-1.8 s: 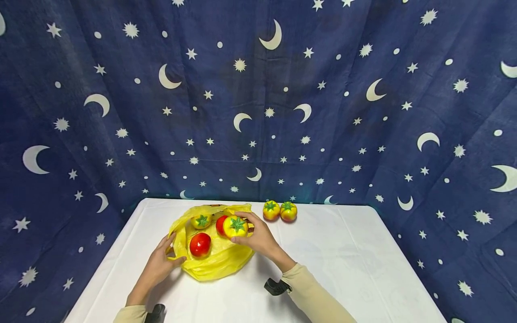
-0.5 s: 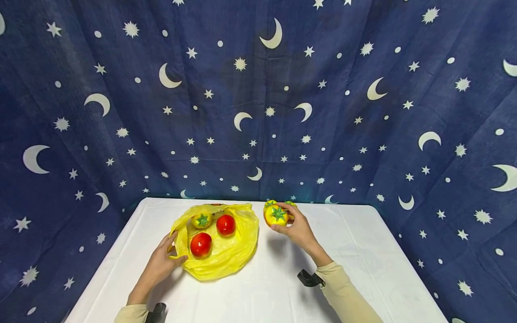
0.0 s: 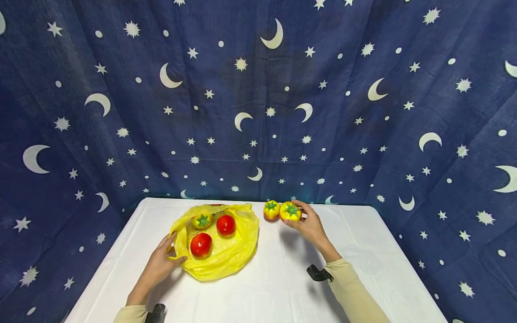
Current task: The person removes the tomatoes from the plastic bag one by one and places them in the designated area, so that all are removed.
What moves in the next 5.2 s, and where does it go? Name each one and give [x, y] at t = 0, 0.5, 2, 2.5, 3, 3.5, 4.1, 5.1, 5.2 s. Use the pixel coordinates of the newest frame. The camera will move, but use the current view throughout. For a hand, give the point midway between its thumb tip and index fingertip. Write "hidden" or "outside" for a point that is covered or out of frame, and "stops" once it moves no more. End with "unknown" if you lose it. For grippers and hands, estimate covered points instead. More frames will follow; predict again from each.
red-yellow tomato: [290, 213] [301, 210] [309, 208] stops
right hand: [290, 212] [301, 209] [310, 207] [310, 210] [310, 210] [311, 210] [315, 209] [310, 199] [307, 199]

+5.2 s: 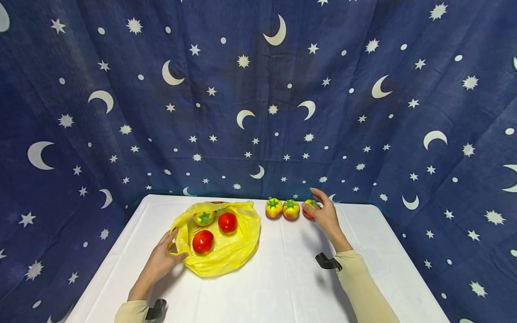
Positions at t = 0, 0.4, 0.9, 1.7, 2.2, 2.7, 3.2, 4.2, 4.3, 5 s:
right hand: [309, 197] [299, 197] [286, 202] [263, 214] [250, 217] [237, 218] [230, 221] stops

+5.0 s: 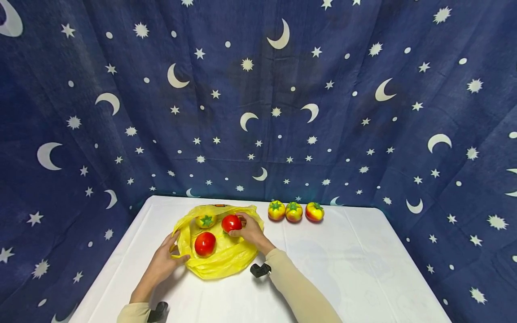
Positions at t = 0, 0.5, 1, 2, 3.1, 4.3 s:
red-yellow tomato: [232, 224] [232, 224] [231, 224] [242, 220] [263, 218] [289, 216]
right hand: [233, 224] [233, 224] [233, 223] [244, 217] [263, 216] [287, 214]

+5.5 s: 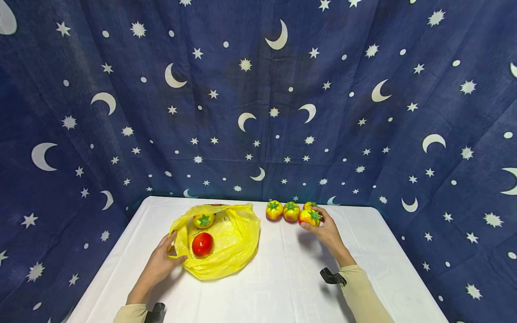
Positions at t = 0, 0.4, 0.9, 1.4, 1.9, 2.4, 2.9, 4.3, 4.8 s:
red-yellow tomato: [309, 218] [318, 219] [326, 219] [330, 220] stops
right hand: [309, 217] [317, 216] [326, 217] [331, 218] [333, 219] [332, 219] [332, 216] [298, 207] [283, 214]

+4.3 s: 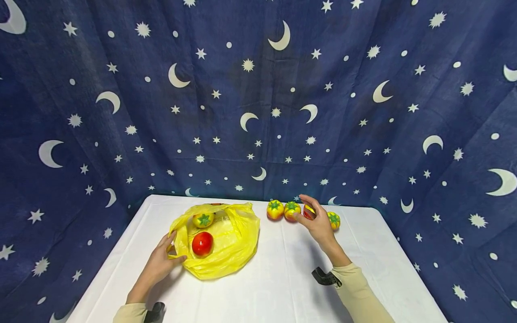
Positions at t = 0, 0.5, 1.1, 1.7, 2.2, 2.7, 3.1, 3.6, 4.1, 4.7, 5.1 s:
red-yellow tomato: [202, 243] [202, 243] [202, 243] [202, 243] [202, 243] [202, 243] [202, 243] [206, 242] [205, 242] [207, 239] [210, 236]
right hand: [299, 206] [285, 213] [265, 216] [244, 223] [227, 232] [215, 234] [208, 238] [206, 240] [206, 243] [208, 240] [211, 236]

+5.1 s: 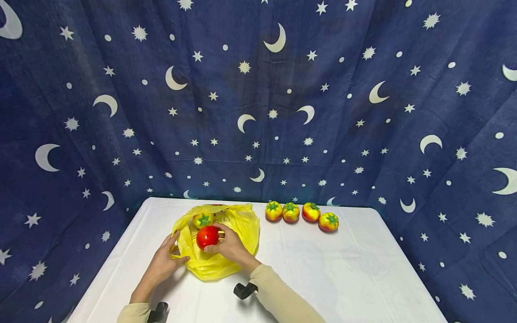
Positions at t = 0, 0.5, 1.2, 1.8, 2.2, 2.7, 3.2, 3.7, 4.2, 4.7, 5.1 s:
red-yellow tomato: [208, 238] [211, 233] [221, 231] [235, 229] [244, 228] [252, 225] [260, 227] [269, 227] [272, 227] stops
right hand: [209, 238] [213, 232] [223, 229] [236, 228] [244, 227] [253, 225] [259, 226] [267, 227] [271, 225] [273, 227] [277, 229]

